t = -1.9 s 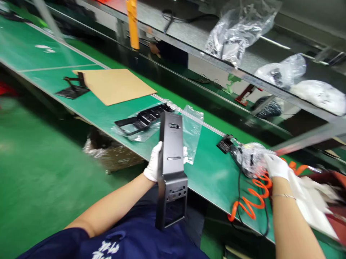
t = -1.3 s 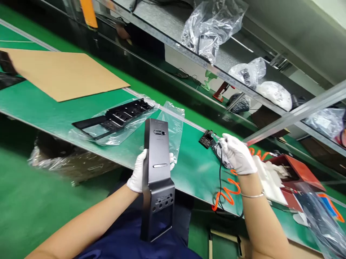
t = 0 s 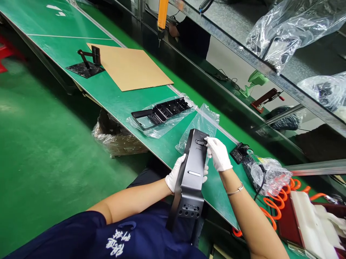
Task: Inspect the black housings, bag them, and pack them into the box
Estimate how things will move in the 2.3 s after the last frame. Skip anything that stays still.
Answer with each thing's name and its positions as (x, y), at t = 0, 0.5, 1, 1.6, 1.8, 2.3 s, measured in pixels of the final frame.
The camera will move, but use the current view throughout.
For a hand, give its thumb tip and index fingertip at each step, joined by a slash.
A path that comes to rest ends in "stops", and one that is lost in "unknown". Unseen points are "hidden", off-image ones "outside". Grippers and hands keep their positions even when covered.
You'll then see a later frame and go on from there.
right hand: (207, 138)/(205, 140) (212, 140)/(207, 143) (200, 144)/(206, 148) (203, 140)/(209, 149) (202, 141)/(209, 150) (199, 139)/(200, 138)

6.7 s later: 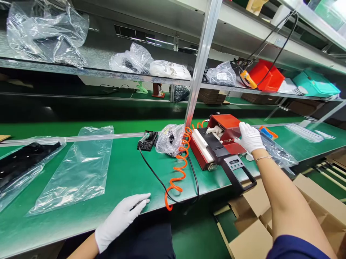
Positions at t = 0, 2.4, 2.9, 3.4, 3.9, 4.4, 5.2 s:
black plastic housing: (22, 161) (13, 181) outside (36, 241) (14, 248) (6, 250) (8, 235)
left hand: (146, 201)/(150, 196) outside outside outside outside outside outside
right hand: (236, 138)/(240, 124) (48, 215)/(84, 184) unknown

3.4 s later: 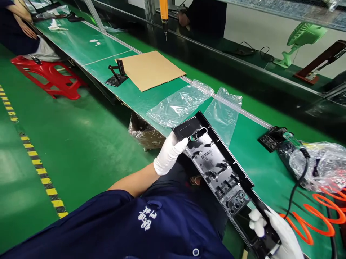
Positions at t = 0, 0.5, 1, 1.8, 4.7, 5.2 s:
black plastic housing: (222, 178) (220, 177) (217, 174) (220, 165) (199, 149) (202, 144)
left hand: (189, 138)/(191, 123) (189, 138)/(190, 124) (187, 138)/(189, 129) (188, 131)/(194, 130) (185, 118)/(198, 123) (190, 117)/(193, 118)
right hand: (266, 216)/(254, 216) (270, 214)/(258, 217) (272, 217)/(259, 212) (283, 222)/(275, 206) unknown

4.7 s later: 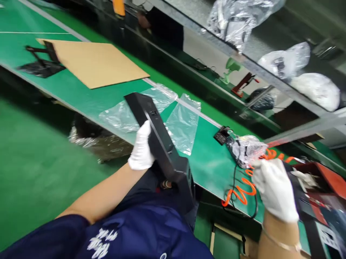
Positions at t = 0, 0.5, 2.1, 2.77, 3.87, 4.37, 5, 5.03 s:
black plastic housing: (164, 147) (166, 143) (171, 161) (169, 142) (164, 166) (170, 172) (171, 170) (171, 169)
small black button insert: hidden hidden hidden hidden (198, 156) (186, 147) (169, 129) (168, 128)
left hand: (147, 118)/(161, 123) (152, 117)/(156, 119) (155, 131)/(159, 122) (154, 131)/(150, 117) (138, 129)/(159, 130) (145, 131)/(167, 133) (151, 129)/(169, 129) (151, 129)/(169, 130)

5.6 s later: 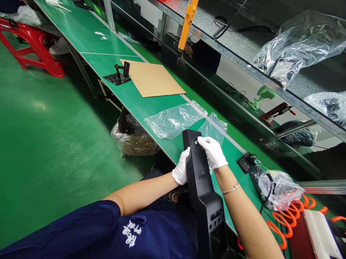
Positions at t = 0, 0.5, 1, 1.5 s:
black plastic housing: (201, 189) (201, 190) (202, 194) (199, 198)
left hand: (191, 146)/(202, 150) (189, 146)/(203, 151) (191, 150)/(201, 153) (188, 156)/(199, 158)
right hand: (197, 137)/(200, 145) (201, 135)/(197, 138) (197, 138)/(195, 141) (200, 139)/(202, 133)

